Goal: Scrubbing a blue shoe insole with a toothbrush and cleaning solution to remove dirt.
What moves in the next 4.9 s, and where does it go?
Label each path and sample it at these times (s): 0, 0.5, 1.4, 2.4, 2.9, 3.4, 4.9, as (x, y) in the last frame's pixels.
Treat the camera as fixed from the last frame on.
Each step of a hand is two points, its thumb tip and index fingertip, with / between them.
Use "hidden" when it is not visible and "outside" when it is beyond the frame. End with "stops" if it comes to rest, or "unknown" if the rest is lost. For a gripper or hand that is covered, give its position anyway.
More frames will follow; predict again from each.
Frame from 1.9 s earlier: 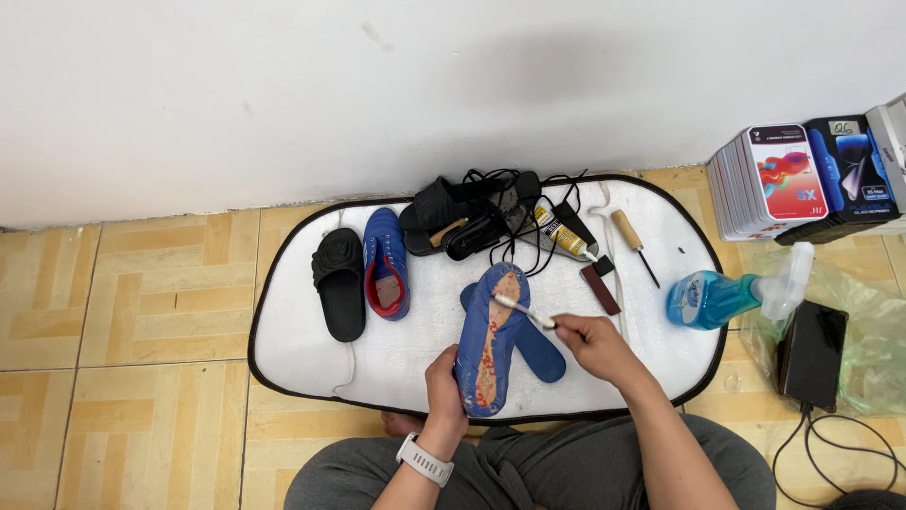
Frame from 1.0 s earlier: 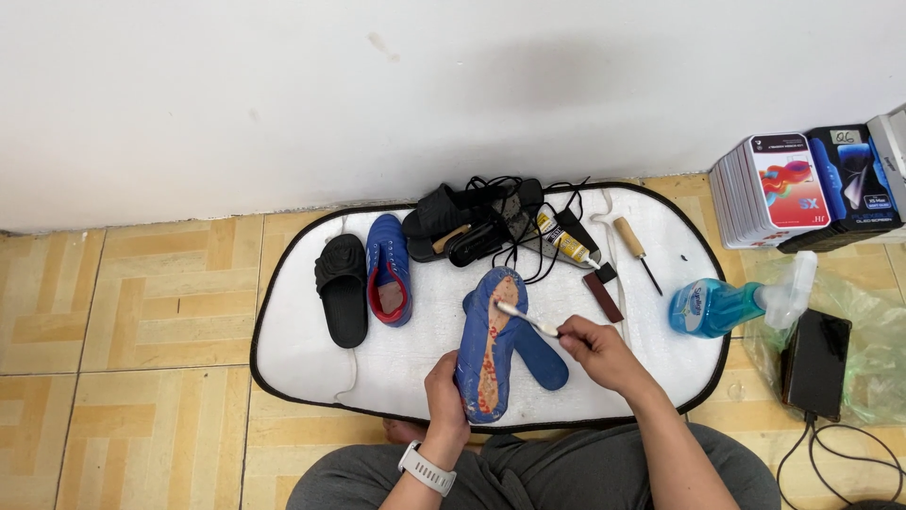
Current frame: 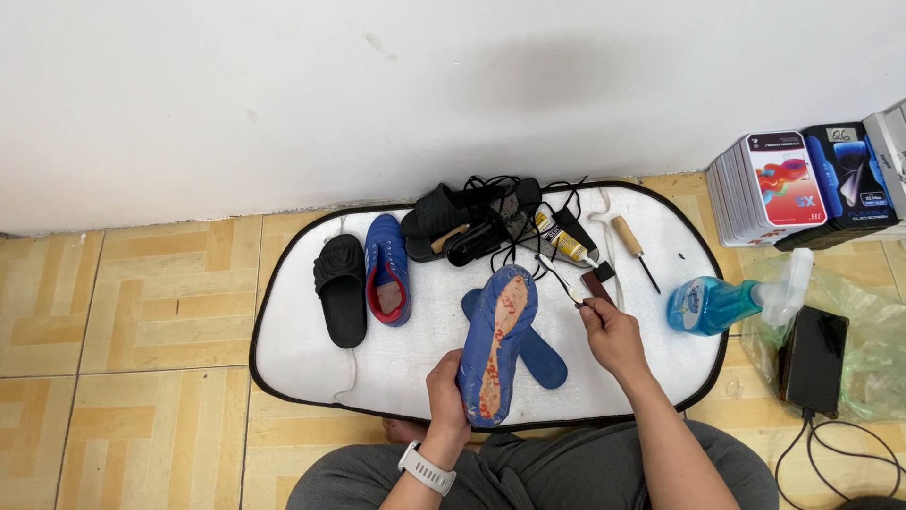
toothbrush: (576, 296) (554, 325) (545, 323) (539, 353) (581, 291) (556, 323) (519, 371)
right hand: (585, 310)/(581, 306) (567, 335)/(555, 334) (559, 337)/(546, 329) (552, 361)/(537, 358) (594, 308)/(589, 297) (570, 333)/(557, 323) (535, 373)/(521, 373)

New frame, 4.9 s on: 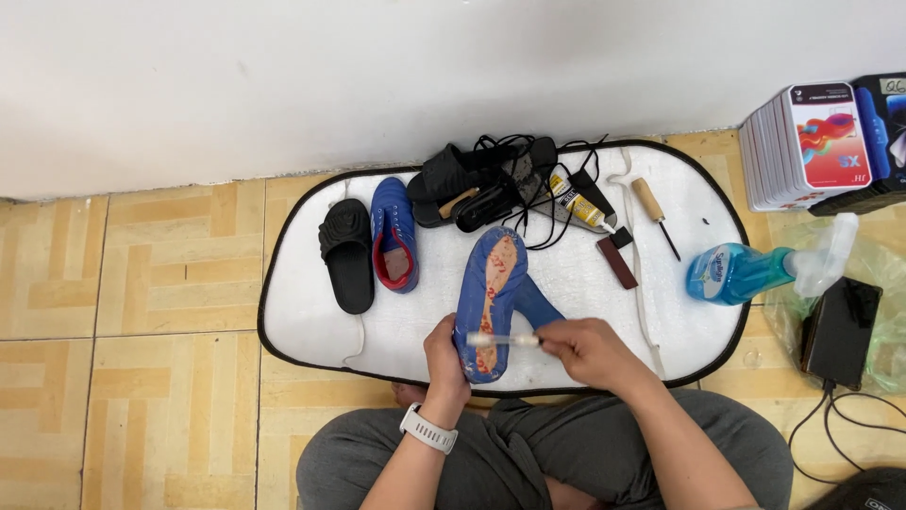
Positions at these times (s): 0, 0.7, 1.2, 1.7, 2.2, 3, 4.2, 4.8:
blue shoe with exposed tan underside: (488, 305) (491, 305) (481, 302) (481, 298) (493, 305) (508, 314) (487, 301) (490, 304)
toothbrush: (528, 340) (535, 327) (537, 328) (544, 323) (561, 290) (596, 256) (559, 344) (601, 259)
right hand: (545, 342)/(530, 341) (553, 336)/(536, 340) (562, 332)/(547, 333) (559, 327)/(544, 323) (570, 304)/(562, 295) (593, 274)/(588, 267) (558, 345)/(541, 348) (600, 276)/(595, 286)

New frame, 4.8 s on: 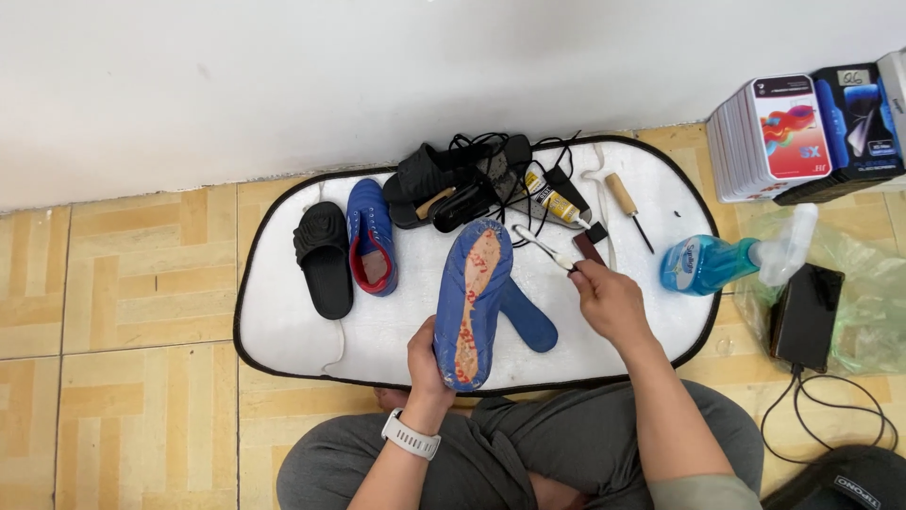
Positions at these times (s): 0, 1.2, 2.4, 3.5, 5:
toothbrush: (563, 262) (495, 321) (495, 321) (495, 321) (531, 271)
blue spray bottle: (726, 261) (718, 277) (549, 356) (704, 285) (717, 284)
right hand: (577, 272)/(573, 282) (736, 228)/(765, 195) (516, 321)/(499, 299) (680, 271)/(732, 249) (576, 289)/(572, 285)

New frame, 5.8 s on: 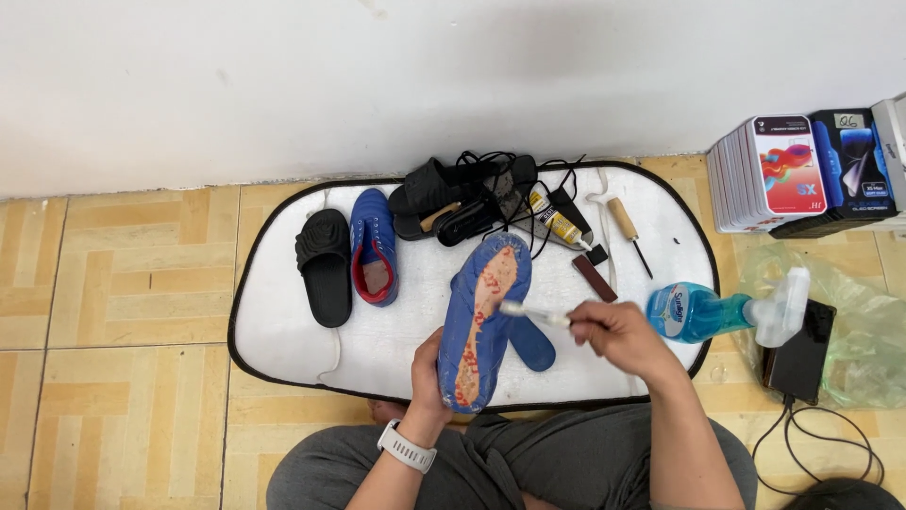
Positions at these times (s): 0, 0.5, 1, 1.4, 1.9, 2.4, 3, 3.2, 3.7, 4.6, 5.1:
blue shoe with exposed tan underside: (480, 323) (491, 330) (498, 334) (492, 330) (481, 323) (479, 323) (488, 330) (489, 328) (488, 328) (471, 324) (472, 325)
toothbrush: (559, 319) (559, 323) (570, 285) (535, 354) (536, 344) (530, 370) (610, 275) (543, 312) (578, 280) (562, 310) (550, 349)
right hand: (575, 329)/(565, 331) (566, 334)/(558, 340) (574, 309)/(569, 308) (544, 369)/(541, 380) (553, 355)/(543, 362) (548, 373)/(538, 379) (613, 292)/(611, 295) (553, 329)/(550, 321) (572, 302)/(577, 297) (572, 320)/(566, 310) (553, 359)/(542, 361)

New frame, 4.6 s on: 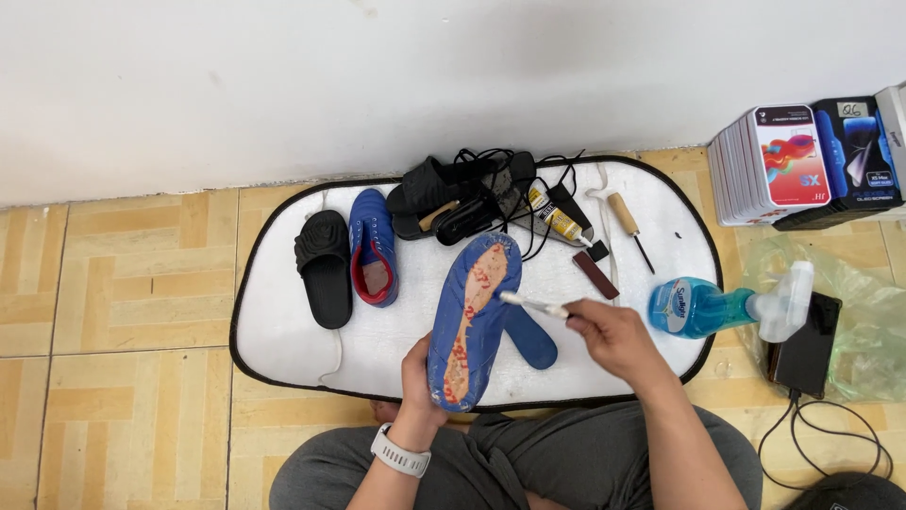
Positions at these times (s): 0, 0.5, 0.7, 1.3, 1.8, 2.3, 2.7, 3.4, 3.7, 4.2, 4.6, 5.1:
blue shoe with exposed tan underside: (470, 323) (472, 323) (470, 321) (476, 321) (483, 324) (483, 325) (460, 313) (472, 316) (485, 324) (494, 330) (505, 339) (493, 329)
toothbrush: (556, 312) (535, 349) (548, 310) (533, 328) (511, 383) (514, 363) (514, 385) (532, 343) (592, 275) (542, 310) (555, 308) (523, 352)
left hand: (435, 332)/(457, 334) (437, 333)/(459, 332) (435, 332)/(455, 332) (438, 328)/(457, 330) (440, 327)/(460, 330) (443, 331)/(463, 332) (427, 329)/(449, 327) (435, 328)/(456, 329) (445, 334)/(467, 333) (451, 333)/(473, 336) (459, 336)/(480, 340) (448, 334)/(467, 338)
right hand: (572, 317)/(566, 307) (553, 357)/(542, 359) (565, 319)/(560, 311) (551, 330)/(540, 333) (539, 375)/(508, 372) (542, 361)/(514, 361) (535, 379)/(508, 372) (555, 336)/(546, 336) (600, 292)/(600, 290) (557, 324)/(548, 323) (567, 322)/(563, 321) (540, 360)/(532, 363)

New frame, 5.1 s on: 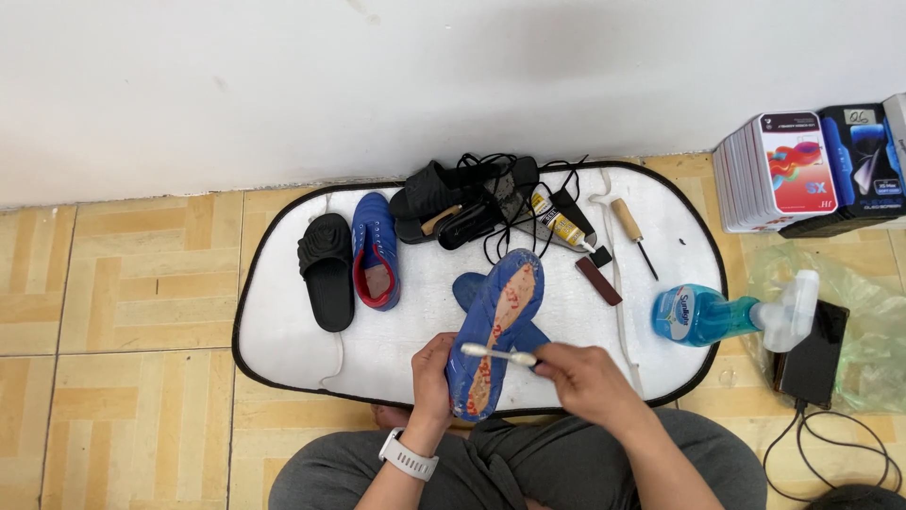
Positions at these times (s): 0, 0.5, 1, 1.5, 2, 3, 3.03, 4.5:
blue shoe with exposed tan underside: (494, 334) (496, 337) (491, 331) (527, 352) (513, 400) (481, 407) (481, 408) (478, 398)
toothbrush: (524, 358) (550, 313) (519, 370) (579, 267) (529, 301) (513, 413) (511, 402) (499, 358)
left hand: (449, 339)/(468, 343) (451, 339)/(471, 345) (449, 341)/(468, 345) (479, 352)/(500, 352) (467, 348)/(514, 347) (439, 333)/(491, 336) (442, 333)/(493, 339) (435, 348)/(474, 330)
right hand: (541, 366)/(534, 369) (564, 327)/(559, 314) (535, 374)/(532, 379) (594, 286)/(571, 309) (528, 315)/(524, 336) (524, 412)/(536, 419) (524, 397)/(531, 402) (509, 370)/(510, 375)

